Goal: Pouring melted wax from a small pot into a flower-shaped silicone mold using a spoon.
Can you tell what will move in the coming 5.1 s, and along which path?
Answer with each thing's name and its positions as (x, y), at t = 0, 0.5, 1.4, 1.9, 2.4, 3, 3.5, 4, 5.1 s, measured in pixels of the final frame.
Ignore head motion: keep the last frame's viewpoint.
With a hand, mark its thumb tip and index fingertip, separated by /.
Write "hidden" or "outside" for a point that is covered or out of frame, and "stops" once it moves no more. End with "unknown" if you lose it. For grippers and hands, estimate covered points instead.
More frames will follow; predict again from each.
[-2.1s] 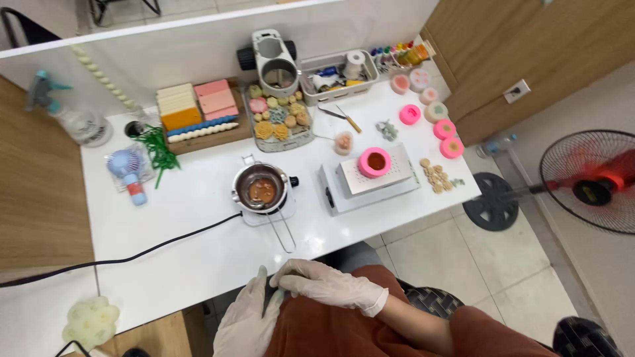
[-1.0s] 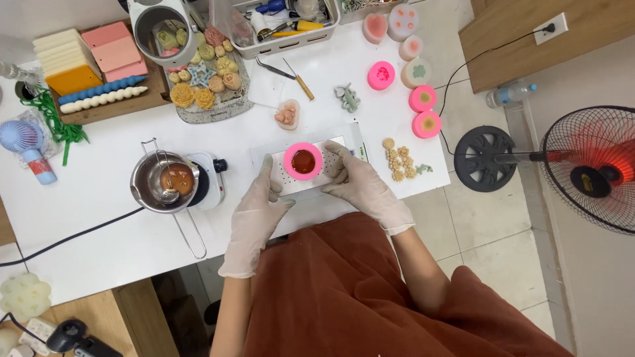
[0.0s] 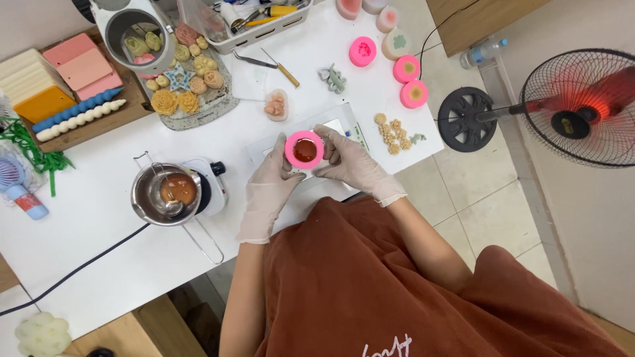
pink round silicone mold with brown wax: (305, 150) (301, 150) (311, 152) (316, 153) (312, 153) (315, 154) (309, 156) (312, 156) (353, 101)
pink flower-cavity silicone mold: (362, 51) (362, 51) (357, 63) (308, 55) (303, 64) stops
left hand: (303, 178)/(281, 134) (302, 179)/(279, 132) (308, 183)/(281, 143) (319, 178)/(282, 144) (313, 178)/(279, 146) (314, 176)/(289, 144) (313, 175)/(289, 145) (314, 176)/(290, 145) (349, 128)/(325, 96)
right hand: (317, 177)/(316, 131) (311, 176)/(313, 132) (353, 88)/(358, 63) (313, 75)/(315, 57) (341, 115)/(341, 96) (327, 182)/(320, 133) (318, 179)/(315, 139) (320, 181)/(317, 141) (351, 133)/(354, 93)

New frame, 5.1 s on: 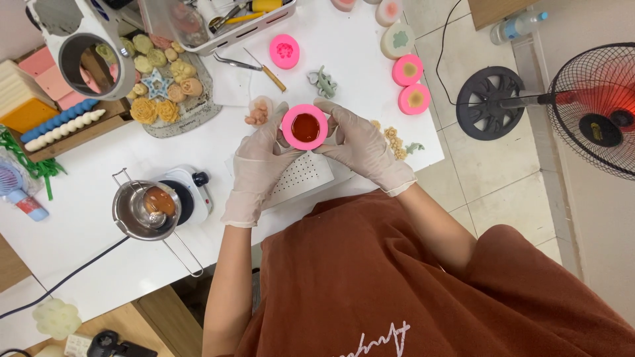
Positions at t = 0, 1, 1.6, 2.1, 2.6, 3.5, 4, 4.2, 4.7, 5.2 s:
pink round silicone mold with brown wax: (305, 127) (349, 45) (349, 34) (349, 35) (349, 32) (352, 29) outside stops
left hand: (310, 147)/(285, 106) (343, 78)/(330, 34) (347, 66)/(332, 28) (347, 64)/(334, 29) (349, 58)/(335, 24) (352, 56)/(337, 25) (341, 70)/(323, 29) (337, 70)/(323, 29) (273, 160)/(251, 128) (191, 222)/(163, 193)
right hand: (313, 151)/(319, 103) (351, 75)/(361, 29) (353, 59)/(360, 19) (356, 66)/(359, 22) (361, 63)/(359, 18) (365, 59)/(364, 16) (432, 43)/outside (425, 52)/(436, 14) (314, 301)/(349, 284) outside

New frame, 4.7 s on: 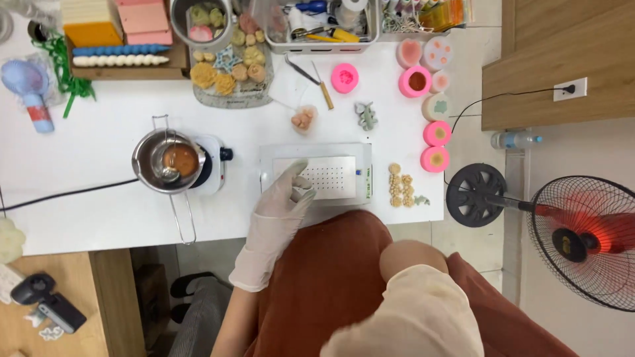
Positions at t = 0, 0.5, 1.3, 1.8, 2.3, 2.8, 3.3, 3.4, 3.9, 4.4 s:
small steel pot with wire handle: (167, 161) (167, 161) (167, 161) (167, 161) (148, 161) (143, 158) (148, 157) (145, 155) (154, 153) (160, 152)
metal spoon: (170, 175) (170, 175) (170, 175) (170, 175) (163, 161) (150, 162) (150, 151) (137, 151) (164, 145) (174, 146)
left hand: (312, 198)/(304, 162) (213, 228)/(199, 190) (183, 244)/(148, 233) (186, 214)/(205, 205) (186, 198)/(208, 193) (183, 196)/(205, 192) (185, 193)/(208, 191) (183, 193)/(207, 191) (187, 191)/(209, 189) (191, 191)/(212, 188)
right hand: (321, 354)/(363, 348) outside (278, 159)/(285, 153) (208, 147)/(209, 128) (192, 132)/(194, 120) (181, 132)/(181, 119) (160, 134)/(157, 126) (155, 137)/(155, 128) (173, 132)/(176, 125) (180, 130)/(184, 126)

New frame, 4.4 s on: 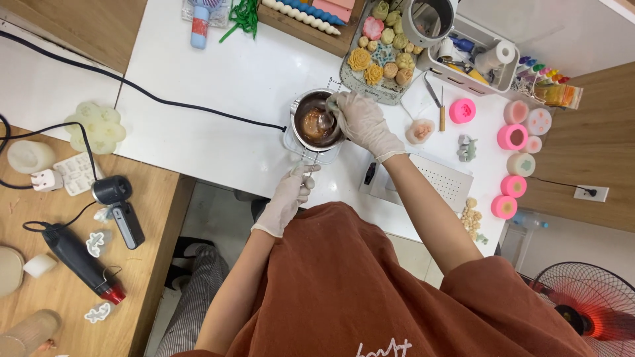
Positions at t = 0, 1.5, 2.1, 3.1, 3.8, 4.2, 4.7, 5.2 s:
small steel pot with wire handle: (319, 120) (311, 144) (311, 144) hidden (315, 122) (317, 114) (317, 113) (313, 110)
metal spoon: (324, 120) (306, 113) stops
black heat gun with red nozzle: (81, 262) (82, 272) (83, 247) (363, 114) (373, 163) (354, 205) (348, 208) (357, 213)
left hand: (303, 164)/(318, 169) (101, 256)/(73, 263) (61, 242)/(47, 253) (273, 194)/(323, 159) (297, 187)/(279, 155) (265, 162)/(271, 131) (255, 146)/(266, 113) (291, 155)/(301, 157)
right hand: (332, 108)/(332, 105) (378, 133)/(395, 112) (372, 130)/(381, 111) (302, 175)/(298, 109) (382, 184)/(366, 160) (368, 243)/(350, 198) (357, 209)/(343, 212) (366, 217)/(350, 206)

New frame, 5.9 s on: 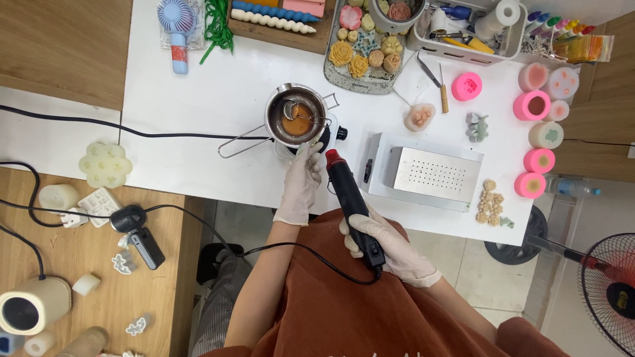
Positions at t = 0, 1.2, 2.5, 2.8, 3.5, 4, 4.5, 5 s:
black heat gun with red nozzle: (354, 208) (354, 210) (339, 200) (340, 200) (336, 201) stops
left hand: (303, 144)/(319, 145) (321, 143)/(317, 130) (245, 141)/(240, 121) (247, 141)/(242, 121) (249, 141)/(246, 123) stops
right hand: (354, 219)/(342, 195) (354, 216)/(342, 203) (338, 204)/(329, 195) (338, 204)/(329, 196) (336, 205)/(326, 196) (334, 205)/(324, 196) stops

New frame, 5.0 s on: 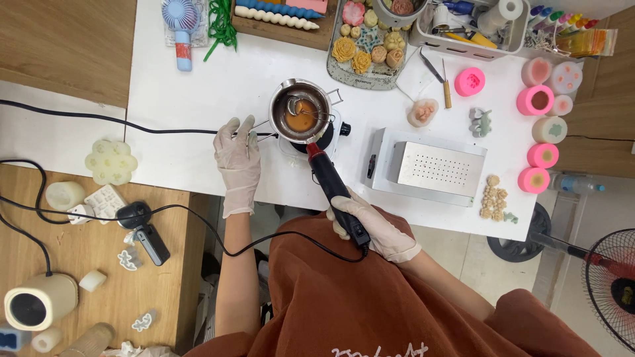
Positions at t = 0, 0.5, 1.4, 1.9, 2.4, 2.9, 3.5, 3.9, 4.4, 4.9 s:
black heat gun with red nozzle: (337, 195) (341, 194) (346, 192) (346, 192) (345, 191) (346, 190) (347, 189) (349, 192) stops
right hand: (336, 197)/(326, 191) (340, 198)/(328, 192) (344, 197)/(334, 187) (344, 196)/(334, 186) (344, 196)/(333, 183) (344, 195)/(333, 182) (349, 190)/(337, 184) stops

